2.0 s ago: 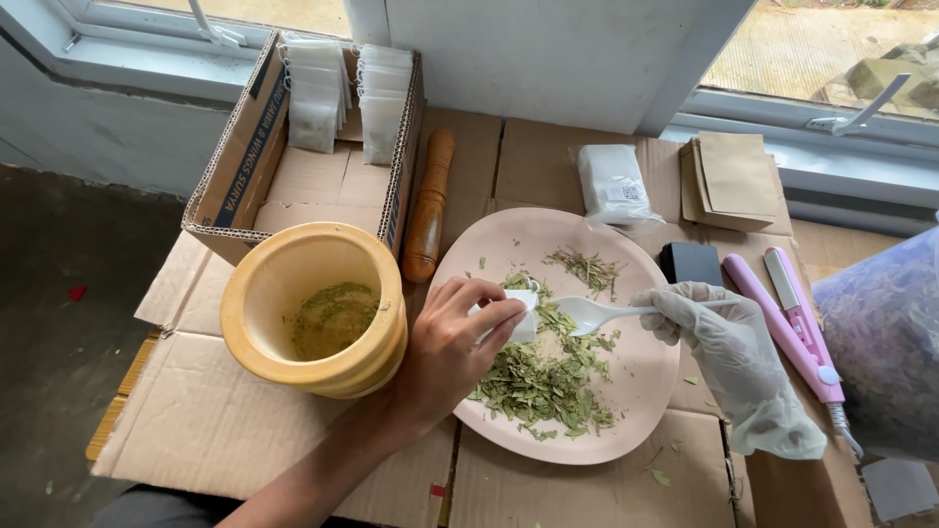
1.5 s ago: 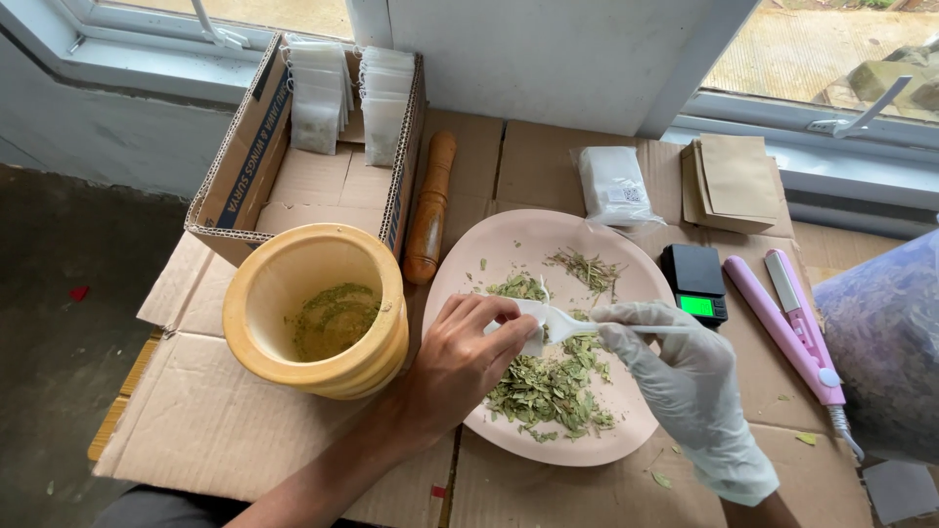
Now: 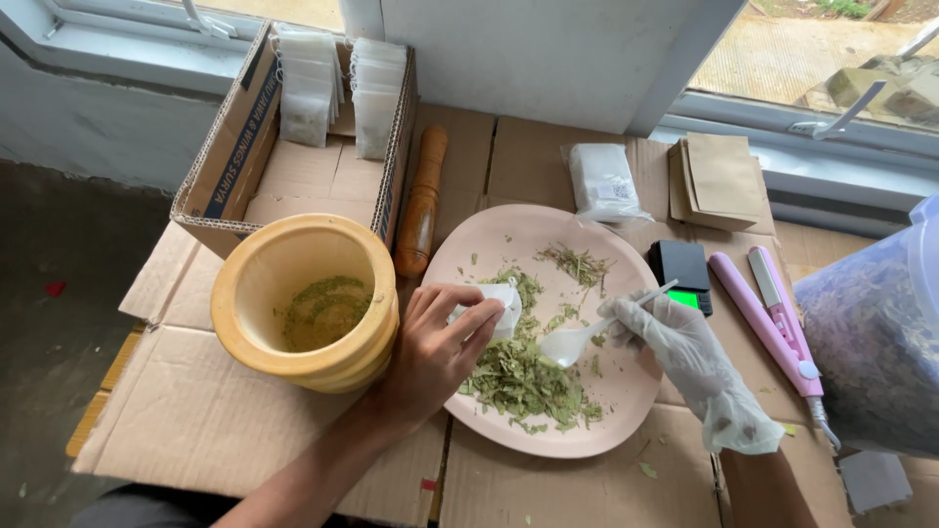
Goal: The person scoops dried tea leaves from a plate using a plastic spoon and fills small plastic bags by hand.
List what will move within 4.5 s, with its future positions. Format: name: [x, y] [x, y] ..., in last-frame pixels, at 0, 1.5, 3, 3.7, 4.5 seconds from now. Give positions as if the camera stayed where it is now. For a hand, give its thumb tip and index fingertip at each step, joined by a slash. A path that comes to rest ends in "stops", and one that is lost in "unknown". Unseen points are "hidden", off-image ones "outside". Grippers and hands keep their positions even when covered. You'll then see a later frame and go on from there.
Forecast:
white plastic spoon: [590, 331] [573, 297] [588, 334] [624, 309] [570, 322]
small white tea bag: [499, 309] [518, 294] [507, 302] [517, 311] [522, 320]
left hand: [497, 313]/[501, 313] [512, 299]/[515, 296] [503, 298]/[505, 304] [513, 311]/[517, 310] [520, 325]/[527, 316]
right hand: [619, 302]/[613, 317] [574, 305]/[593, 343] [609, 302]/[597, 321] [661, 278]/[643, 292] [584, 334]/[579, 326]

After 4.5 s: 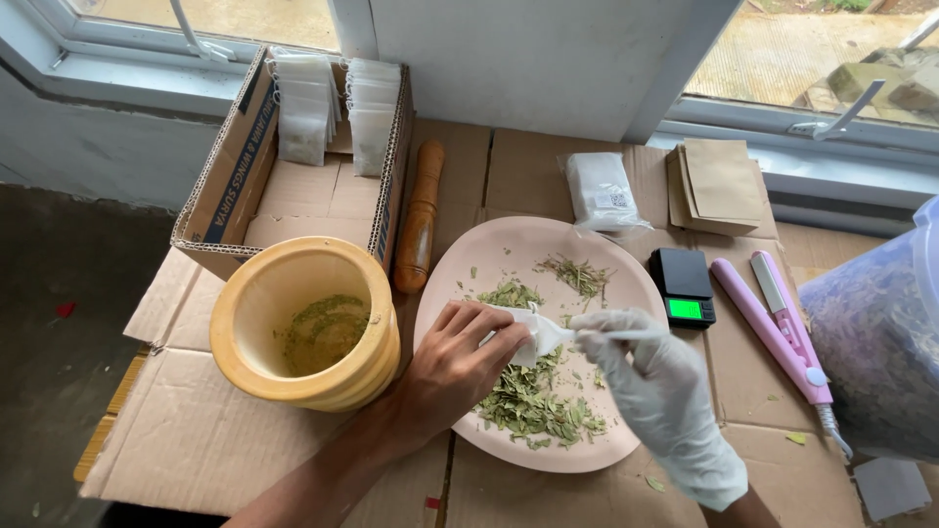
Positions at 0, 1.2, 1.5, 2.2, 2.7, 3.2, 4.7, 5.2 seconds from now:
white plastic spoon: [569, 336] [604, 318] [589, 314] [552, 353] [558, 358] [600, 344] [559, 339] [584, 317]
small white tea bag: [521, 334] [512, 322] [513, 323] [498, 301] [497, 301] [508, 313] [519, 327] [510, 314]
left hand: [519, 339]/[526, 331] [507, 320]/[509, 321] [511, 324]/[513, 323] [494, 300]/[494, 298] [495, 301]/[495, 299] [503, 308]/[505, 313] [518, 334]/[521, 330] [501, 313]/[504, 309]
right hand: [584, 347]/[579, 339] [641, 290]/[624, 303] [627, 300]/[613, 298] [573, 348]/[563, 337] [584, 344]/[570, 341] [614, 311]/[608, 327] [572, 352]/[571, 365] [615, 308]/[601, 305]

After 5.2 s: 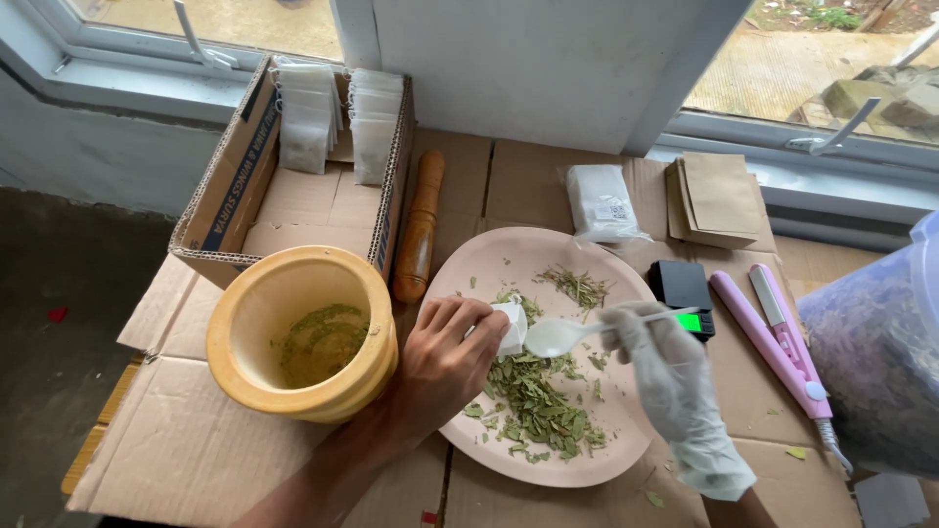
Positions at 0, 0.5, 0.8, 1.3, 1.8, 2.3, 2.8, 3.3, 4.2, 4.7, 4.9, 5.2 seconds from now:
white plastic spoon: [584, 330] [618, 323] [599, 352] [591, 347] [577, 343] [583, 335] [562, 342] [593, 354] [592, 344] [577, 339] [564, 340] [603, 327]
left hand: [502, 326]/[504, 322] [503, 327]/[505, 332] [505, 330]/[507, 334] [505, 332]/[509, 334] [508, 343]/[520, 340] [518, 344]/[515, 338] [519, 350]/[520, 341] [510, 339]/[510, 336] [511, 342]/[513, 338] [519, 344]/[517, 336] [516, 342]/[515, 336] [503, 327]/[503, 327]
right hand: [616, 321]/[602, 318] [648, 306]/[637, 313] [619, 322]/[606, 336] [627, 318]/[606, 331] [603, 329]/[588, 323] [618, 322]/[597, 322] [584, 351]/[576, 337] [616, 333]/[601, 334] [629, 309]/[602, 325] [602, 344]/[599, 328] [590, 348]/[580, 345] [647, 315]/[627, 315]

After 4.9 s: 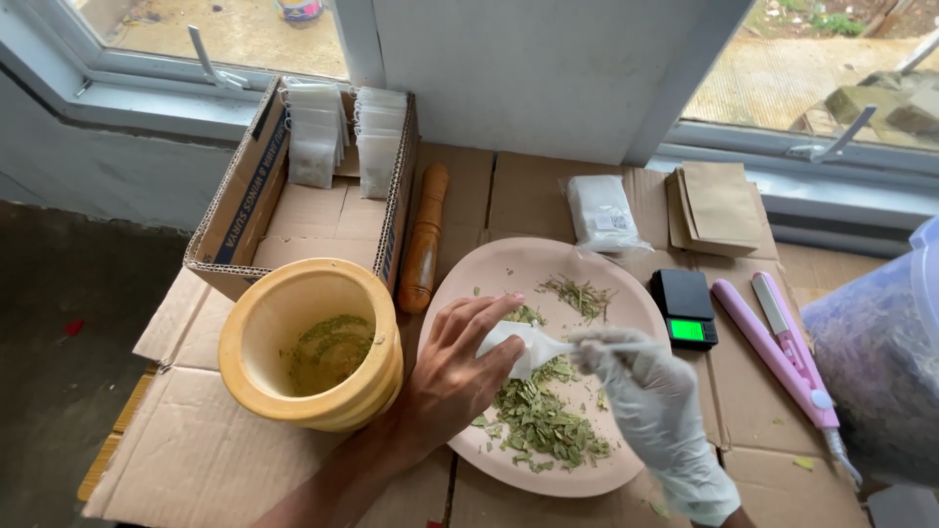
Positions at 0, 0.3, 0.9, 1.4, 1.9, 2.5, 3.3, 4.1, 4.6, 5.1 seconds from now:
white plastic spoon: [566, 348] [605, 334] [585, 351] [603, 338] [560, 344] [563, 348] [641, 337] [589, 351] [575, 340] [555, 352]
left hand: [518, 350]/[517, 344] [505, 335]/[506, 335] [508, 339]/[510, 341] [510, 339]/[512, 340] [509, 348]/[513, 340] [508, 346]/[512, 340] [507, 337]/[506, 330] [510, 339]/[509, 340] stops
right hand: [592, 355]/[582, 352] [648, 322]/[628, 322] [611, 326]/[600, 339] [642, 311]/[622, 322] [588, 348]/[572, 341] [590, 365]/[586, 357] [684, 308]/[656, 318] [621, 320]/[600, 332] [608, 343]/[595, 331] [576, 370]/[563, 366]

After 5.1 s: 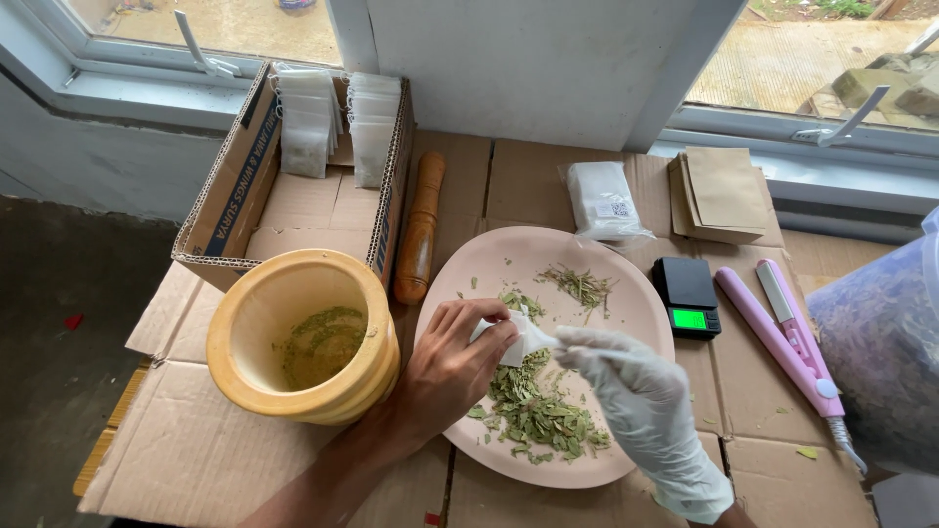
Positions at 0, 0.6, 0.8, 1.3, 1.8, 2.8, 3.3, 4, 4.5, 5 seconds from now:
white plastic spoon: [555, 343] [536, 361] [552, 346] [569, 352] [624, 385] [602, 342] [566, 352] [603, 362] [614, 410] [573, 408]
left hand: [514, 336]/[512, 331] [518, 338]/[512, 332] [512, 330]/[505, 323] [502, 325]/[503, 316] [506, 324]/[505, 327] [514, 334]/[516, 338] [529, 352]/[528, 343] [521, 348]/[518, 337] [504, 328]/[506, 329] [512, 338]/[512, 334]
right hand: [576, 361]/[563, 358] [553, 376]/[547, 358] [631, 331]/[616, 326] [615, 329]/[599, 323] [642, 322]/[639, 349] [661, 299]/[636, 308] [618, 323]/[596, 320] [666, 313]/[636, 315] [661, 364]/[661, 357] [694, 369]/[711, 348]

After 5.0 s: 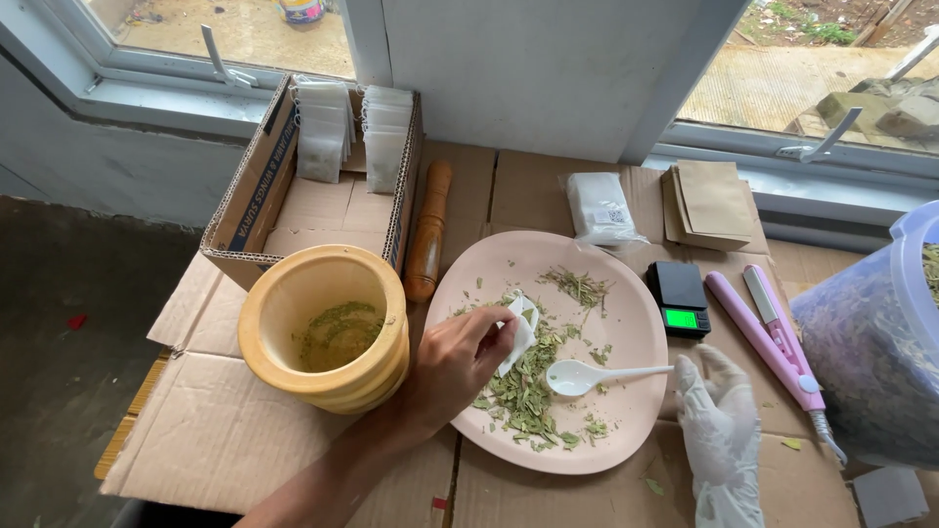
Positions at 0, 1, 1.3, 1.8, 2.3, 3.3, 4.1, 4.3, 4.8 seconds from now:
small white tea bag: [518, 331] [527, 329] [530, 326] [520, 331] [518, 333] [543, 309] [539, 329] stops
left hand: [516, 329]/[515, 327] [520, 326]/[516, 318] [516, 325]/[515, 323] [526, 338]/[518, 336] [519, 331]/[529, 325] [515, 334]/[517, 331] [525, 349]/[530, 347] [532, 356]/[533, 341] [525, 358]/[537, 337]
right hand: [684, 363]/[700, 345] [552, 336]/[552, 309] [555, 339]/[549, 328] [545, 339]/[545, 329] [524, 370]/[524, 357] [554, 334]/[557, 321] [538, 342]/[548, 323] [545, 335]/[553, 317] [543, 347]/[545, 324]

